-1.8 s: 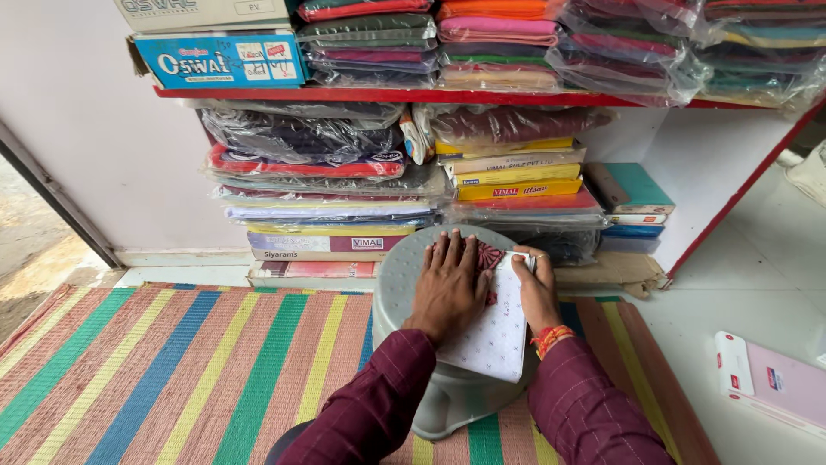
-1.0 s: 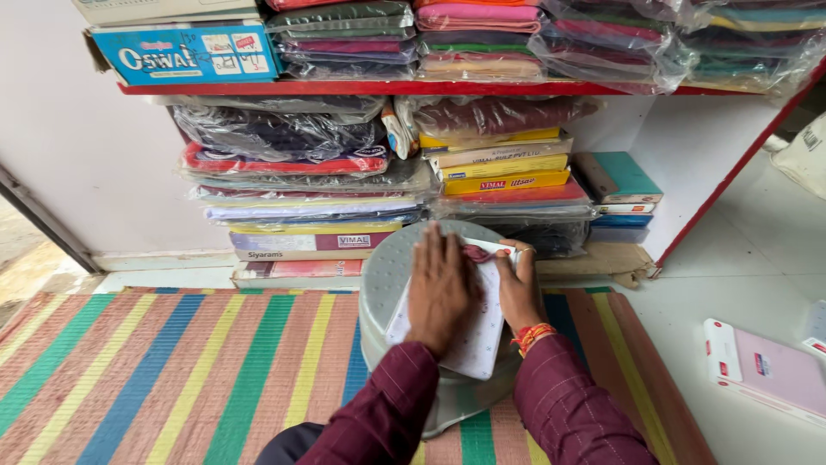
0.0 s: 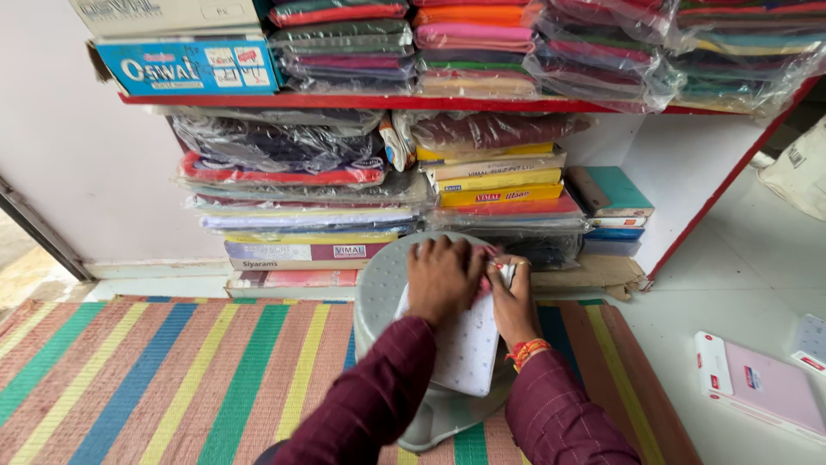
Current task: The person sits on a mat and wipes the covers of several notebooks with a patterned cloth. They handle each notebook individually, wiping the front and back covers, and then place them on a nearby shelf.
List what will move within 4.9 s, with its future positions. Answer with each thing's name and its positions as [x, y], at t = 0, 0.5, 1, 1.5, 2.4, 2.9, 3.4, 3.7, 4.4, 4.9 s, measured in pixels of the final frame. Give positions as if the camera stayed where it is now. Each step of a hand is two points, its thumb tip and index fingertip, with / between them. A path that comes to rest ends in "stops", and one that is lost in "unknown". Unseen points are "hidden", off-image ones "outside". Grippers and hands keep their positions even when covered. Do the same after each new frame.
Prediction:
maroon patterned cloth: [488, 262] [503, 250] [441, 278] [400, 316] [412, 271] [456, 277] [426, 334] [412, 301] [389, 274] [378, 244]
white dotted notebook: [462, 325] [445, 319] [459, 322] [453, 307] [461, 322] [457, 320] [449, 308] [464, 305] [457, 267] [440, 276]
left hand: [481, 253]/[465, 251] [516, 256]/[502, 257] [439, 234]/[434, 239] [400, 270]/[412, 286] [484, 244]/[478, 241] [462, 245]/[454, 241] [488, 356]/[483, 314] [411, 315]/[408, 283] [412, 273]/[393, 270] [384, 246]/[387, 238]
right hand: [491, 265]/[499, 260] [492, 274]/[515, 249] [497, 266]/[514, 253] [498, 262]/[507, 252] [491, 265]/[504, 257] [489, 268]/[505, 260] [489, 267]/[505, 258] [503, 265]/[518, 258] [515, 266]/[533, 263] [482, 262]/[489, 259]

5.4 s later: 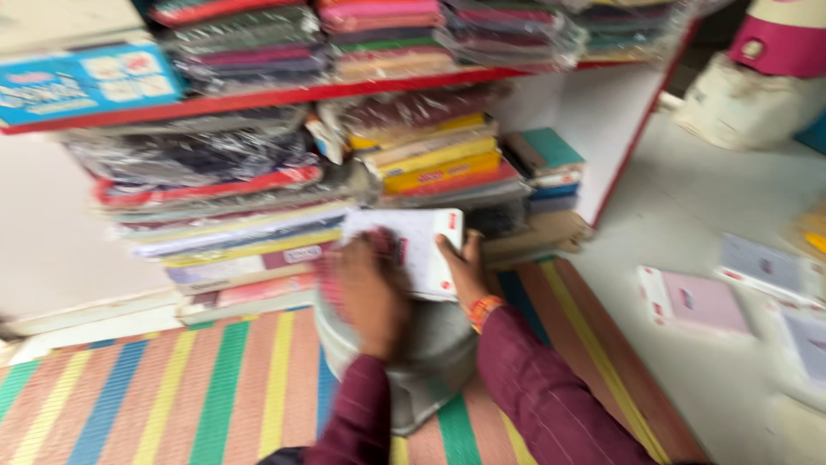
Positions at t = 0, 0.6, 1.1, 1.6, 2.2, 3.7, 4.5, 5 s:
maroon patterned cloth: [365, 253] [321, 245] [358, 236] [371, 213] [348, 193] [287, 267] [308, 253] [306, 251]
white dotted notebook: [407, 253] [399, 259] [404, 252] [398, 254] [393, 259] [355, 266] [372, 266] [370, 272]
left hand: [392, 262]/[368, 232] [343, 256]/[328, 236] [371, 246]/[358, 232] [390, 238]/[370, 202] [347, 197]/[341, 184] [286, 269]/[289, 263] [357, 249]/[360, 244] [355, 247]/[353, 237]
right hand: [441, 240]/[451, 238] [442, 244]/[445, 227] [444, 244]/[446, 226] [429, 252]/[440, 244] [425, 252]/[439, 240] [407, 286]/[410, 262] [408, 290]/[411, 260] [413, 291]/[412, 264]

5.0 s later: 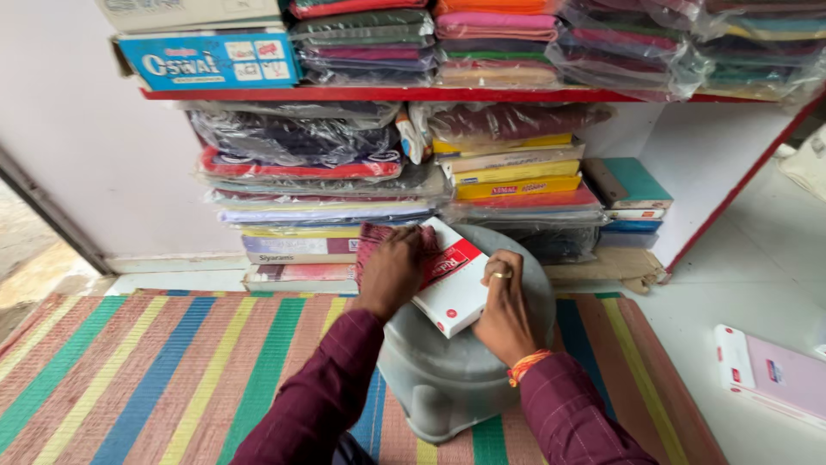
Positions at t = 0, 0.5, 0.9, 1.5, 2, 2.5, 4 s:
maroon patterned cloth: [381, 243] [439, 234] [439, 212] [369, 252] [463, 255] [423, 296] [467, 276]
white dotted notebook: [441, 274] [445, 274] [446, 275] [437, 246] [484, 217] [636, 261] [628, 169]
left hand: [429, 246]/[427, 237] [484, 264]/[490, 234] [437, 225]/[432, 210] [362, 221]/[366, 227] [470, 248]/[462, 243] [515, 268]/[502, 250] [633, 188]/[622, 181]
right hand: [480, 300]/[486, 273] [475, 302]/[485, 274] [471, 298]/[486, 261] [487, 289]/[495, 258] [525, 261]/[541, 251] [682, 282]/[673, 268] [688, 280]/[665, 274]

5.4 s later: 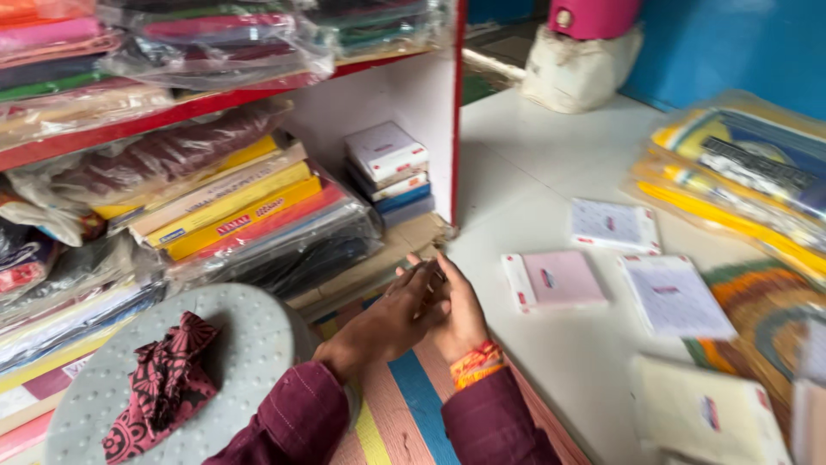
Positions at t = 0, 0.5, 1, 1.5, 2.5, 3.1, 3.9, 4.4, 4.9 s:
maroon patterned cloth: [165, 384] [165, 384] [165, 384] [165, 384] [165, 384] [159, 398] [37, 364] [244, 356] [178, 309]
pink notebook: [554, 280] [554, 280] [554, 280] [534, 270] [281, 362] [287, 341] [272, 354] [267, 369] [247, 374]
left hand: [448, 306]/[432, 257] [535, 311]/[511, 278] [557, 311]/[538, 253] [532, 303]/[489, 261] outside/[215, 446] [131, 454]/[119, 402] [5, 444]/outside [221, 394]/[205, 341] [159, 340]/[133, 314]
right hand: [446, 259]/[414, 259] [592, 290]/[585, 292] [586, 298]/[580, 301] [584, 289]/[574, 305] [303, 346]/[300, 329] [284, 331]/[322, 315] [256, 331]/[277, 313] [283, 332]/[277, 304] [238, 342]/[245, 324]

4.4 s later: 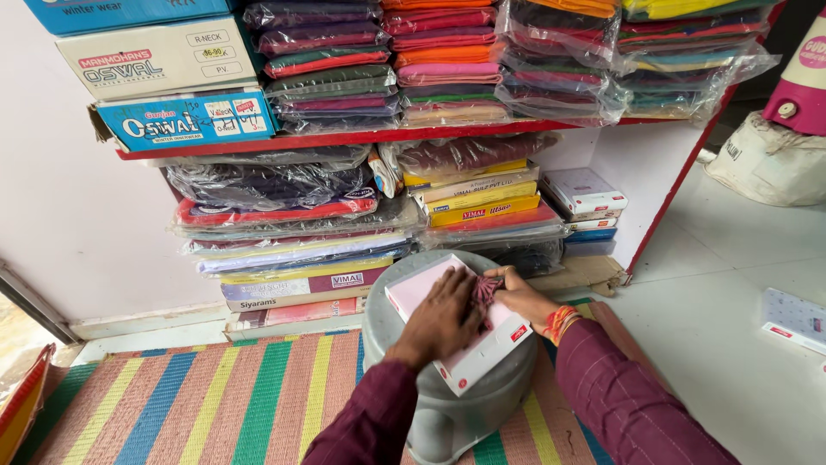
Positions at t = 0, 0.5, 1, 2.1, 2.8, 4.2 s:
maroon patterned cloth: [483, 294] [431, 251] [475, 301] [412, 254] [441, 318] [415, 296]
pink notebook: [458, 322] [457, 315] [448, 317] [448, 316] [449, 314] [467, 299]
left hand: [485, 308]/[471, 272] [430, 264]/[415, 242] [471, 325]/[459, 293] [419, 268]/[400, 253] [440, 338]/[421, 300] [434, 297]/[418, 303]
right hand: [492, 294]/[486, 274] [473, 286]/[474, 277] [470, 281]/[462, 265] [460, 284]/[460, 263] [464, 287]/[464, 263] [486, 273]/[486, 249]

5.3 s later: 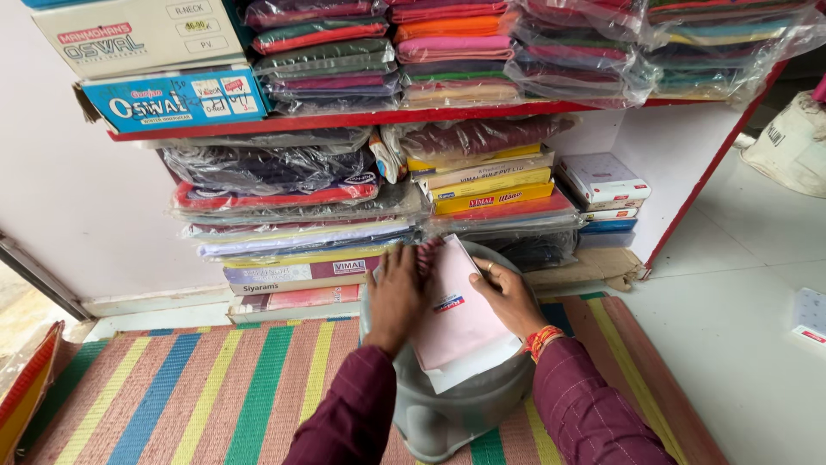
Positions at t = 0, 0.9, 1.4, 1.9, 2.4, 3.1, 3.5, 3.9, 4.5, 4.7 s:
maroon patterned cloth: [423, 258] [383, 257] [430, 267] [531, 328] [505, 344] [505, 362] [477, 380] [374, 258] [333, 266] [398, 228]
pink notebook: [454, 311] [453, 307] [458, 310] [434, 301] [438, 295] [440, 295] [440, 297] [439, 308] [461, 292] [467, 288]
left hand: [433, 270]/[413, 250] [398, 269]/[370, 252] [439, 281]/[420, 252] [508, 349]/[516, 317] [476, 384]/[496, 355] [481, 389]/[491, 365] [471, 387]/[476, 381] [378, 267]/[370, 253] [341, 277]/[331, 266] [407, 237]/[391, 221]
right hand: [473, 280]/[470, 263] [523, 332]/[522, 307] [513, 308]/[504, 297] [524, 316]/[506, 302] [519, 309]/[493, 311] [524, 309]/[491, 310] [524, 306]/[494, 301] [471, 307]/[480, 296] [481, 282]/[515, 262] [478, 295]/[500, 278]

